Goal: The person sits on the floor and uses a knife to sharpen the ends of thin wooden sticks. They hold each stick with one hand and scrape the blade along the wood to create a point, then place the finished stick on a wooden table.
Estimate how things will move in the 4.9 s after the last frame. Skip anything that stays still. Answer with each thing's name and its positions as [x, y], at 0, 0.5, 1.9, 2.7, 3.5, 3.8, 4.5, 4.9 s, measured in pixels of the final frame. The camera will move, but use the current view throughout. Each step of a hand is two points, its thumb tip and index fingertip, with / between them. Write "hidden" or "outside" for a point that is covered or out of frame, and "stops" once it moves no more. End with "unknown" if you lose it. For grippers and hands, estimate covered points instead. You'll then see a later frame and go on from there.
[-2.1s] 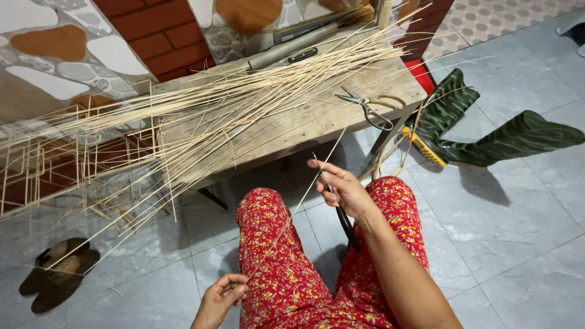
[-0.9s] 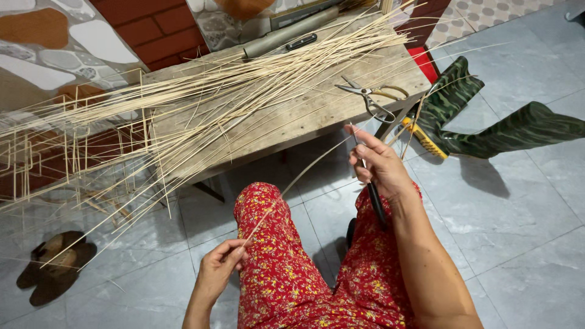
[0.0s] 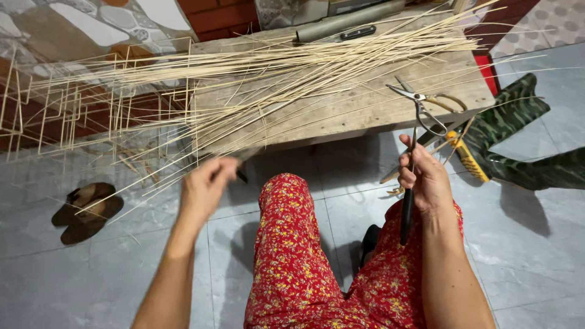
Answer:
black-handled knife: [409, 187] [403, 195] [400, 193] [393, 206] [378, 227] [330, 252] [357, 279] [393, 274]
long bamboo strip: hidden hidden hidden [255, 116] [340, 204] [312, 221] [329, 221] [356, 226]
left hand: [231, 168]/[235, 162] [264, 74]/[268, 69] [263, 80]/[264, 77] [193, 179]/[194, 170] [195, 283]/[194, 279] [265, 219]/[270, 204] [348, 209]/[356, 193] [358, 231]/[370, 209]
right hand: [418, 151]/[406, 139] [407, 156]/[394, 149] [403, 155]/[392, 148] [394, 166]/[380, 159] [389, 184]/[375, 183] [317, 222]/[306, 225] [355, 246]/[335, 231] [409, 242]/[384, 207]

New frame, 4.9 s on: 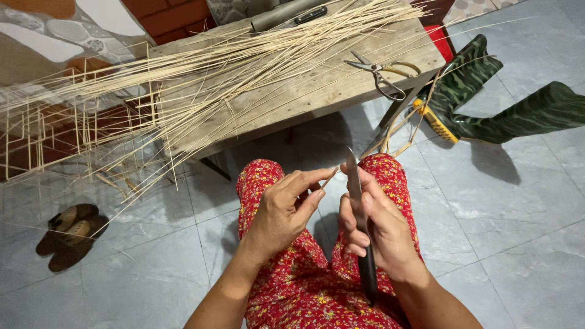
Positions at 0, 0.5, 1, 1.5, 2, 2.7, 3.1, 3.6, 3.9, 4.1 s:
black-handled knife: [361, 227] [358, 232] [358, 234] [359, 237] [351, 237] [352, 236] [366, 217] [349, 229] [362, 219] [348, 229]
long bamboo strip: [320, 188] [321, 189] [321, 190] [321, 191] [321, 187] [325, 183] [324, 185] [326, 185] [333, 176] [330, 176]
left hand: [323, 193]/[329, 170] [322, 195]/[328, 174] [322, 196]/[328, 175] [321, 196]/[328, 178] [321, 194]/[323, 181] [320, 193]/[322, 186] [309, 202]/[318, 198] [316, 199]/[320, 190] [308, 202]/[316, 200] [313, 199]/[317, 195]
right hand: [369, 194]/[346, 169] [366, 194]/[341, 170] [365, 197]/[342, 171] [363, 195]/[339, 174] [353, 198]/[334, 174] [346, 194]/[331, 179] [371, 176]/[355, 166] [346, 188]/[335, 182] [361, 179]/[349, 173] [341, 189]/[330, 182]

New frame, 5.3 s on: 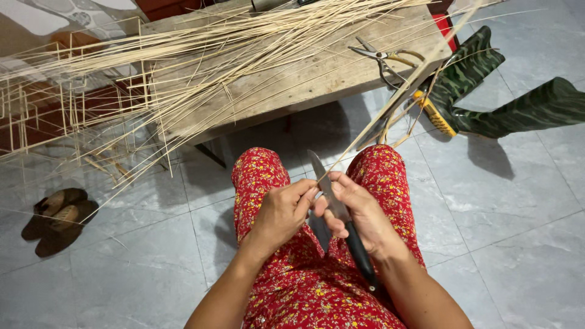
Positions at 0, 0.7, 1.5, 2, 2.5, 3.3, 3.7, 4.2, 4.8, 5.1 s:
black-handled knife: [343, 219] [347, 215] [357, 206] [351, 208] [347, 209] [345, 210] [339, 213] [338, 213] [345, 208] [338, 212]
long bamboo strip: [340, 160] [343, 152] [357, 147] [356, 147] [353, 145] [347, 147] [344, 147] [341, 143] [349, 144] [349, 146]
right hand: [339, 180]/[327, 178] [341, 176]/[330, 173] [349, 171]/[337, 167] [344, 175]/[332, 172] [338, 176]/[326, 174] [337, 176]/[324, 172] [331, 177]/[319, 178] [330, 176]/[318, 178] [337, 172]/[324, 172] [328, 177]/[318, 178]

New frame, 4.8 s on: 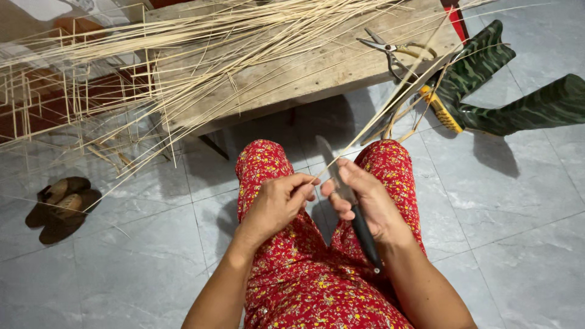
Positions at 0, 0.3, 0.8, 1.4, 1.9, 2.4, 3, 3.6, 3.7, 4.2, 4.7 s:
left hand: [311, 184]/[316, 179] [314, 179]/[318, 174] [312, 179]/[312, 175] [311, 176]/[311, 173] [311, 179]/[313, 175] [314, 176]/[315, 171] [313, 178]/[316, 174] [315, 176]/[318, 174] [316, 177]/[319, 174] [318, 177]/[320, 171] [321, 178]/[323, 172]

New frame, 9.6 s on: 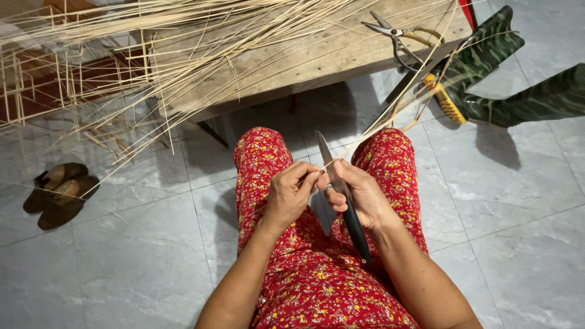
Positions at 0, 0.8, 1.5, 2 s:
black-handled knife: [345, 197] [343, 197] [342, 210] [328, 224]
long bamboo strip: [366, 136] [366, 137] [358, 139] [349, 114]
left hand: [318, 172]/[319, 174] [318, 172]/[321, 169] [337, 159]/[336, 155] [342, 118]/[344, 128]
right hand: [341, 161]/[328, 172] [339, 160]/[328, 172] [326, 168]/[315, 178] [305, 183]/[298, 184]

